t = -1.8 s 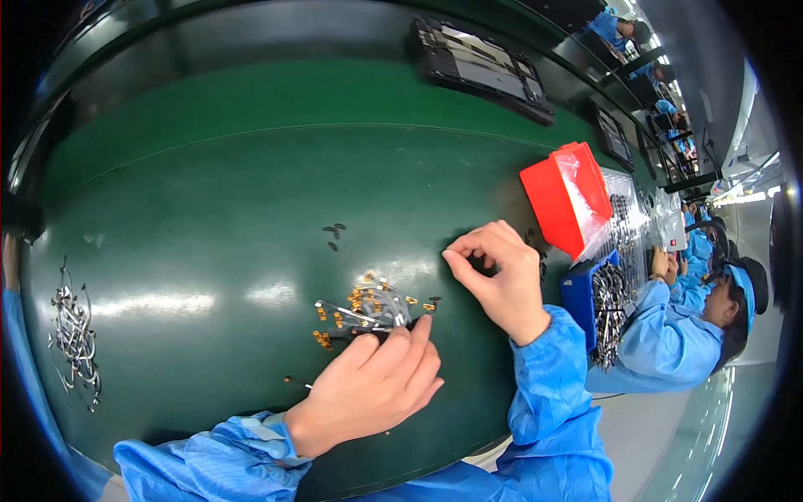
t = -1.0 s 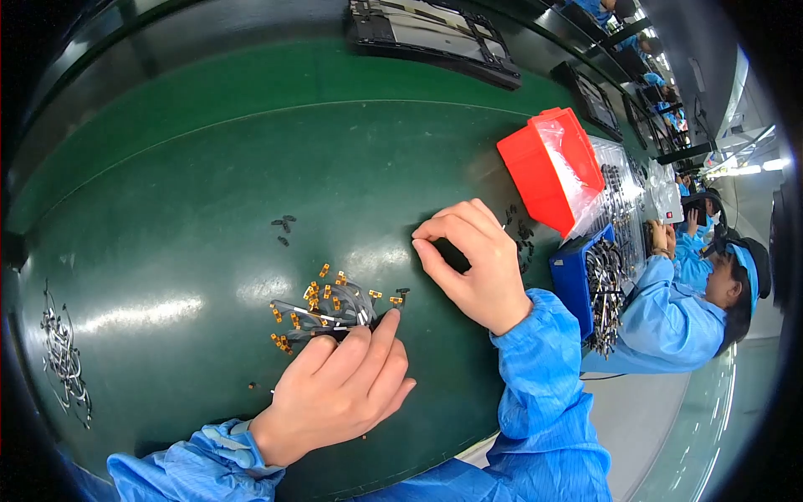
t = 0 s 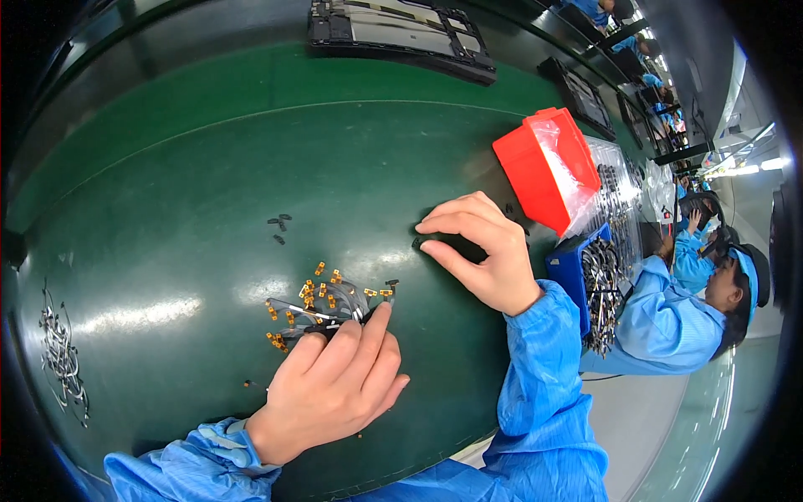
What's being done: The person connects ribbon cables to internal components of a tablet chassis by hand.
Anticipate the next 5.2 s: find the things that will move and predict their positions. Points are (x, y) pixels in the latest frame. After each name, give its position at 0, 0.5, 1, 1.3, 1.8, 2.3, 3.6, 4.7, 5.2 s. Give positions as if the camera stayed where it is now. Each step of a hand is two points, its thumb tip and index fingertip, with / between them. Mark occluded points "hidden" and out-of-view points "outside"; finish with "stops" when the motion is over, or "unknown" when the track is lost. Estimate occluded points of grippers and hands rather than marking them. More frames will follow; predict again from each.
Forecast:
black tablet chassis with silver panels: (401, 34) (401, 34) (401, 34) (401, 34) (401, 34) (401, 34) (111, 305) (202, 390) (202, 390)
left hand: (392, 373)/(376, 343) (396, 374)/(381, 342) (403, 374)/(382, 347) (401, 376)/(382, 342) (392, 365)/(384, 338) (307, 407)/(285, 367) (208, 441)/(223, 429) (79, 304)/(70, 291) (77, 305)/(75, 308)
right hand: (430, 245)/(432, 232) (395, 300)/(396, 287) (419, 330)/(401, 296) (414, 327)/(398, 296) (309, 223)/(296, 200) (332, 190)/(346, 179) (234, 94)/(221, 38) (284, 499)/(239, 473) outside/(211, 484)

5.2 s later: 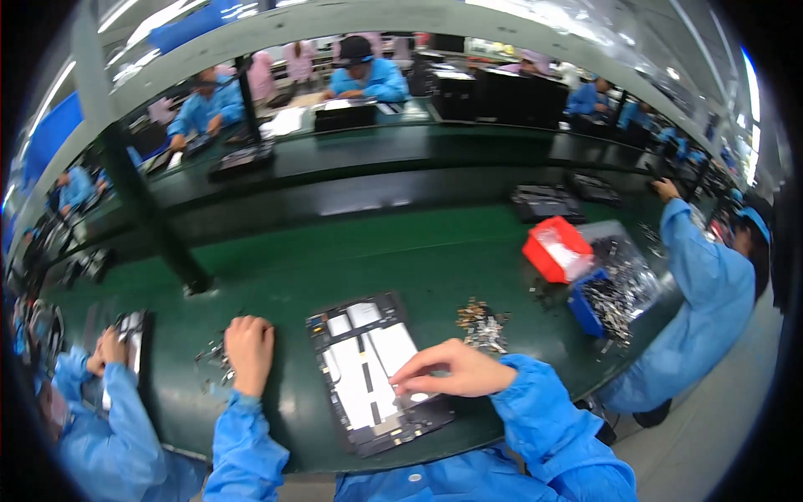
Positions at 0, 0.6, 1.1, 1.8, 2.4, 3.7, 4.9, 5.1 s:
thin curved black ribbon cable: hidden (309, 331) (383, 329) (392, 361) (413, 377) (378, 392) (345, 373) (345, 373)
left hand: (268, 329)/(265, 330) (293, 322)/(289, 319) (310, 369)/(301, 340) (394, 393)/(401, 379) (412, 417)/(417, 392) (376, 429)/(380, 411) (345, 413)/(336, 397) (343, 417)/(335, 403)
right hand: (409, 389)/(389, 381) (320, 338)/(313, 322) (383, 317)/(380, 322) (412, 370)/(409, 350) (430, 395)/(424, 384) (420, 372)/(391, 363) (351, 385)/(339, 362) (347, 383)/(340, 365)

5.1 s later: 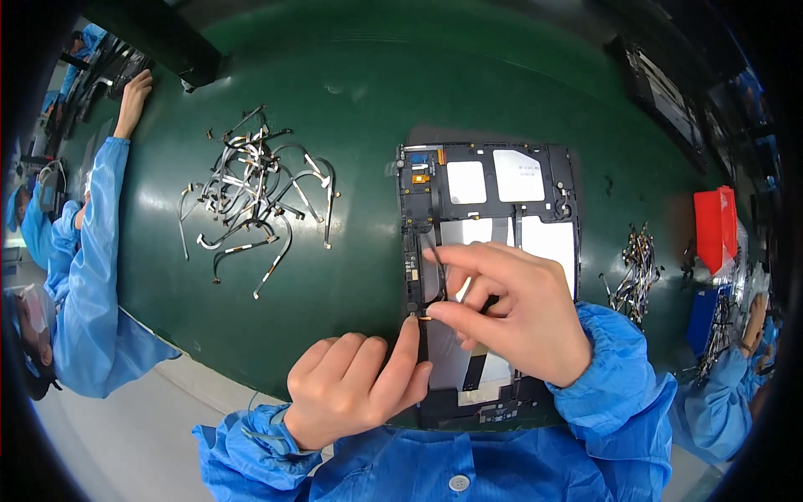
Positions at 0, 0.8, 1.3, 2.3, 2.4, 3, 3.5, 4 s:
black tablet chassis with silver panels: (489, 274) (489, 274) (489, 274) (489, 274) (489, 274) (491, 278) outside outside
thin curved black ribbon cable: (442, 279) (438, 274) (440, 272) (436, 273) (438, 273) (438, 262) hidden hidden
left hand: (412, 356)/(404, 326) (479, 367)/(446, 320) (490, 378)/(445, 323) (491, 374)/(449, 325) (485, 373)/(451, 317) (411, 376)/(380, 313) (332, 204)/(310, 201) (316, 194)/(309, 200)
right hand: (443, 306)/(437, 261) (451, 275)/(437, 260) (448, 249)/(444, 240) (463, 293)/(447, 243) (459, 275)/(441, 230) (549, 367)/(588, 308) (602, 66)/(597, 24) outside

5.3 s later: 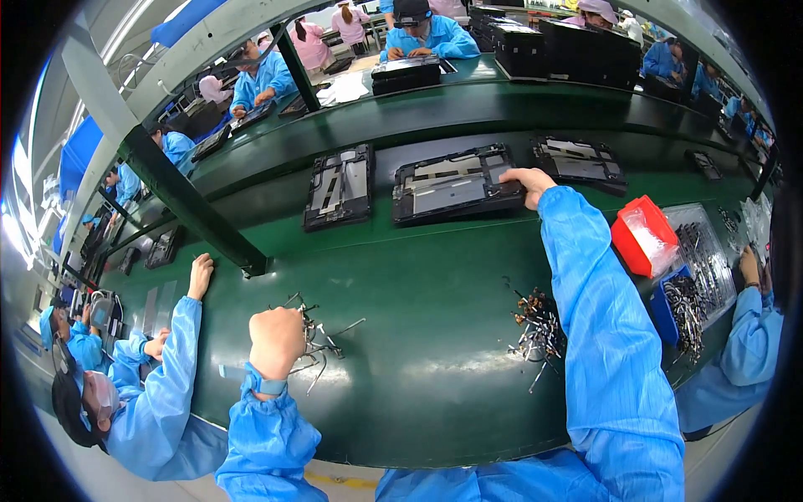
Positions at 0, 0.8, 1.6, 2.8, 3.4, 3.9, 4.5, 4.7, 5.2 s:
black tablet chassis with silver panels: (458, 184) (438, 386) (475, 365) stops
thin curved black ribbon cable: hidden (341, 385) (467, 390) (513, 412) (512, 421) (501, 402) (462, 356) (460, 358) (455, 363)
left hand: (290, 333)/(289, 335) (349, 400)/(350, 402) (463, 406)/(466, 400) (496, 442)/(505, 414) (491, 444)/(502, 427) (477, 443)/(485, 423) (424, 424)/(418, 406) (416, 415)/(417, 393) (417, 406)/(427, 389)
right hand: (497, 174)/(499, 173) (445, 316)/(428, 297) (529, 404)/(517, 395) (524, 418)/(522, 406) (660, 245)/(662, 239) (598, 297)/(585, 281) (449, 373)/(446, 348) (448, 375)/(446, 343) (446, 375)/(440, 341)

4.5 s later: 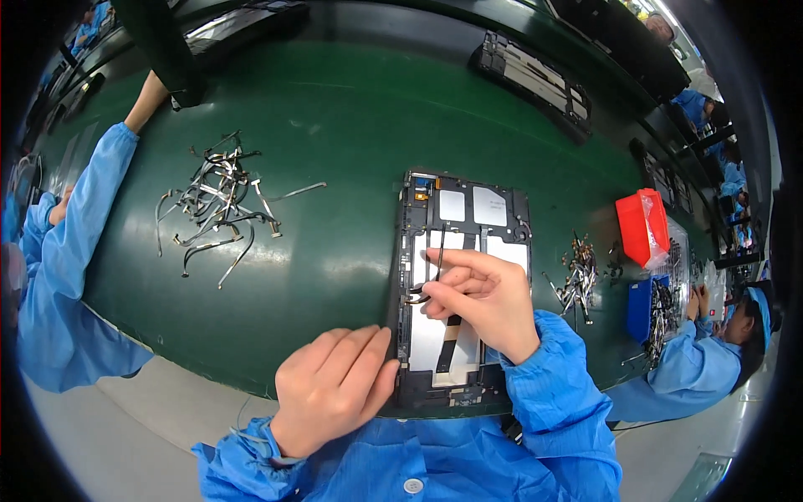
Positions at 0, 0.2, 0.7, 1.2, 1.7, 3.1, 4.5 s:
black tablet chassis with silver panels: (464, 289) (464, 289) (464, 289) (464, 289) (464, 289) (464, 289) (561, 263)
black tablet chassis with silver panels: (533, 82) (533, 82) (533, 82) (533, 82) (533, 82) (533, 82) (420, 53)
thin curved black ribbon cable: (438, 270) (435, 271) (429, 277) (423, 273) (422, 277) (420, 271) (525, 222)
left hand: (387, 360)/(385, 334) (372, 342)/(383, 312) (375, 330)/(395, 308) (421, 351)/(426, 339) (421, 345)/(421, 332) (425, 346)/(426, 323) (376, 42)/(353, 20)
right hand: (429, 291)/(427, 254) (426, 293)/(429, 248) (425, 293)/(426, 243) (424, 294)/(422, 260) (435, 270)/(424, 258) (445, 291)/(437, 260) (599, 317)/(612, 266)

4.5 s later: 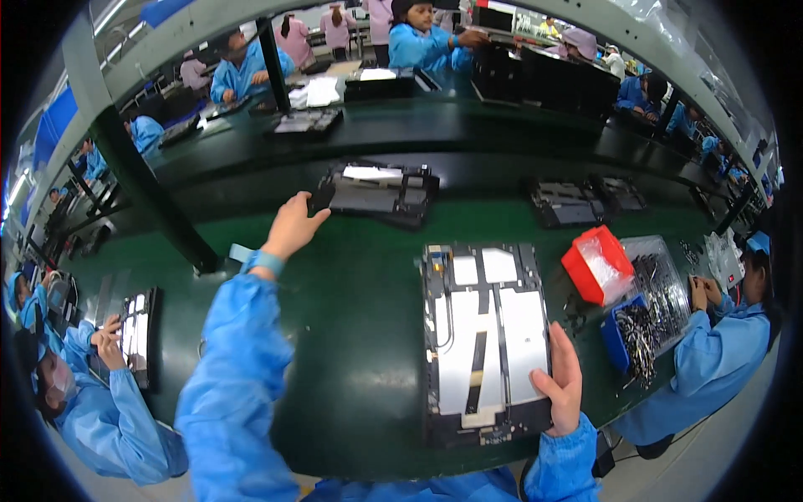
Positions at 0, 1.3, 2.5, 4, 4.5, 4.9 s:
black tablet chassis with silver panels: (487, 341) (593, 297) (352, 215) stops
black tablet chassis with silver panels: (376, 192) (377, 216) (389, 385) (409, 374) stops
thin curved black ribbon cable: hidden hidden hidden (269, 347) (362, 434) (431, 391)
left hand: (326, 211)/(307, 194) (332, 219)/(339, 226) (371, 479)/(333, 413) (267, 346)/(268, 341) (364, 435)/(363, 435) (415, 434)/(429, 420)
right hand: (533, 373)/(549, 324) (625, 345)/(643, 305) (460, 309)/(448, 295) (476, 411)/(471, 384) (386, 447)/(368, 440) (426, 403)/(420, 392)

